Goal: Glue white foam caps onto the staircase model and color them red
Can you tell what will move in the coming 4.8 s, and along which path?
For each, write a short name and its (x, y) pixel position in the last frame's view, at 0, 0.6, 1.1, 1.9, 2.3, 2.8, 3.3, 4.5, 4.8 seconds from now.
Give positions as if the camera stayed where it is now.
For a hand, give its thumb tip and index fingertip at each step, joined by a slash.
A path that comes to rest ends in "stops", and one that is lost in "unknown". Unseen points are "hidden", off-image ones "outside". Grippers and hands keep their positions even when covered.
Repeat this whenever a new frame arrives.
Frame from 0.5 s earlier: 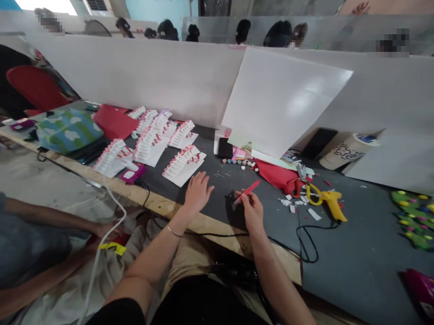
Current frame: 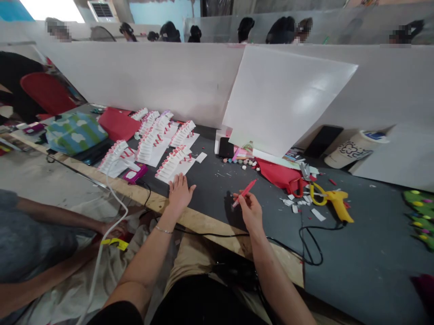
red marker pen: (245, 192) (246, 192) (259, 184) (321, 202) (339, 193) (355, 193) (370, 207) (317, 200) (384, 197)
white staircase model with red caps: (176, 165) (174, 158) (175, 154) stops
red paper sheet: (279, 176) (279, 176) (279, 176) (279, 176) (291, 169) (347, 127) (307, 179) (301, 179) (347, 175)
pink pen-like stick: hidden hidden hidden (239, 148) (239, 148) hidden hidden (226, 167) (232, 175)
left hand: (193, 185)/(185, 177) (192, 175)/(185, 168) (234, 179)/(227, 187) (252, 173)/(258, 168) (278, 156)/(276, 160) (302, 125)/(306, 125) (257, 159)/(260, 156) (227, 169)/(224, 171) (232, 175)/(225, 179)
right hand: (240, 195)/(239, 194) (240, 194)/(240, 193) (258, 188)/(250, 187) (310, 203)/(312, 208) (327, 195)/(324, 196) (343, 194)/(336, 200) (356, 202)/(350, 208) (310, 193)/(312, 203) (360, 194)/(357, 201)

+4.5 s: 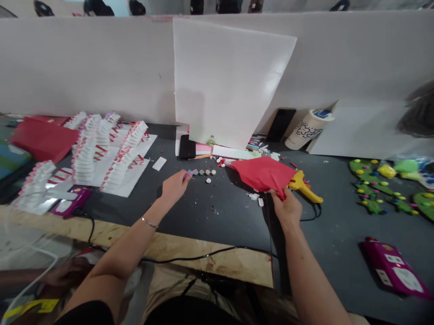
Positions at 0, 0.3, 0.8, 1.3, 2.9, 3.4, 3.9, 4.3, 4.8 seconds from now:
red marker pen: (279, 192) (332, 183) (258, 182) (225, 188) (246, 184) (255, 175) (275, 156) (263, 169) (234, 175)
red paper sheet: (263, 173) (300, 165) (246, 164) (208, 178) (156, 144) (211, 169) (252, 181) (235, 196) (215, 182)
pink pen-like stick: (186, 176) (194, 183) (194, 177) (189, 184) (139, 174) (203, 192) (217, 229) (205, 190) (200, 173)
left hand: (188, 177)/(187, 179) (195, 183)/(190, 188) (190, 180)/(191, 180) (185, 184)/(192, 178) (149, 168)/(145, 160) (199, 192)/(206, 177) (221, 224)/(235, 212) (214, 195)/(220, 191) (207, 181)/(205, 170)
right hand: (273, 187)/(276, 195) (313, 183)/(312, 189) (255, 185)/(257, 191) (225, 190)/(226, 189) (239, 187)/(248, 196) (244, 179)/(246, 186) (263, 172)/(266, 182) (256, 172)/(260, 175) (234, 177)/(233, 184)

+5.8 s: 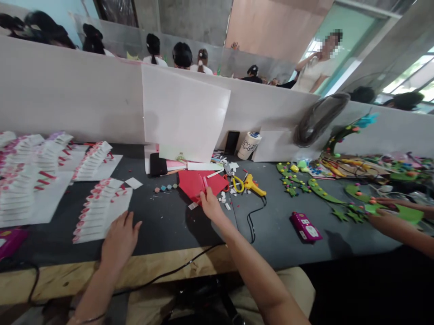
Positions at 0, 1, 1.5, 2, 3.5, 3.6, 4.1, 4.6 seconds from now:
red marker pen: (205, 184) (158, 198) (169, 198) hidden (162, 216) (160, 216) (161, 215) (164, 214)
white staircase model with red caps: (100, 210) (120, 222) (130, 219) (139, 224) (133, 227) (132, 227) (131, 228) (135, 227)
left hand: (139, 223)/(136, 214) (101, 219)/(106, 225) (119, 222)/(119, 215) (136, 215)/(139, 217) (138, 218)/(144, 218) stops
right hand: (201, 193)/(199, 193) (153, 208)/(153, 210) (165, 210)/(163, 211) unknown

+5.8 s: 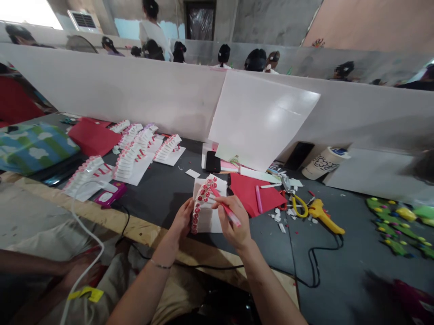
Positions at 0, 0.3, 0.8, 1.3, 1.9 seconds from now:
right hand: (220, 206)/(213, 201) (220, 204)/(213, 199) (219, 209)/(212, 203) (224, 203)/(219, 193) (221, 202)/(217, 194)

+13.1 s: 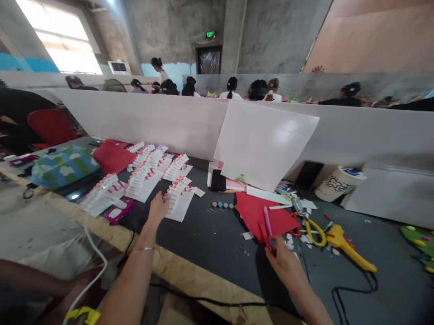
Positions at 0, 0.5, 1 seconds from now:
red marker pen: (266, 238) (269, 230) (287, 236)
white staircase model with red caps: (178, 200) (185, 202) (242, 218)
left hand: (168, 197)/(164, 194) (183, 198)/(178, 198) (238, 212)/(230, 210)
right hand: (269, 248)/(268, 242) (273, 239)/(268, 231) (289, 237)/(285, 233)

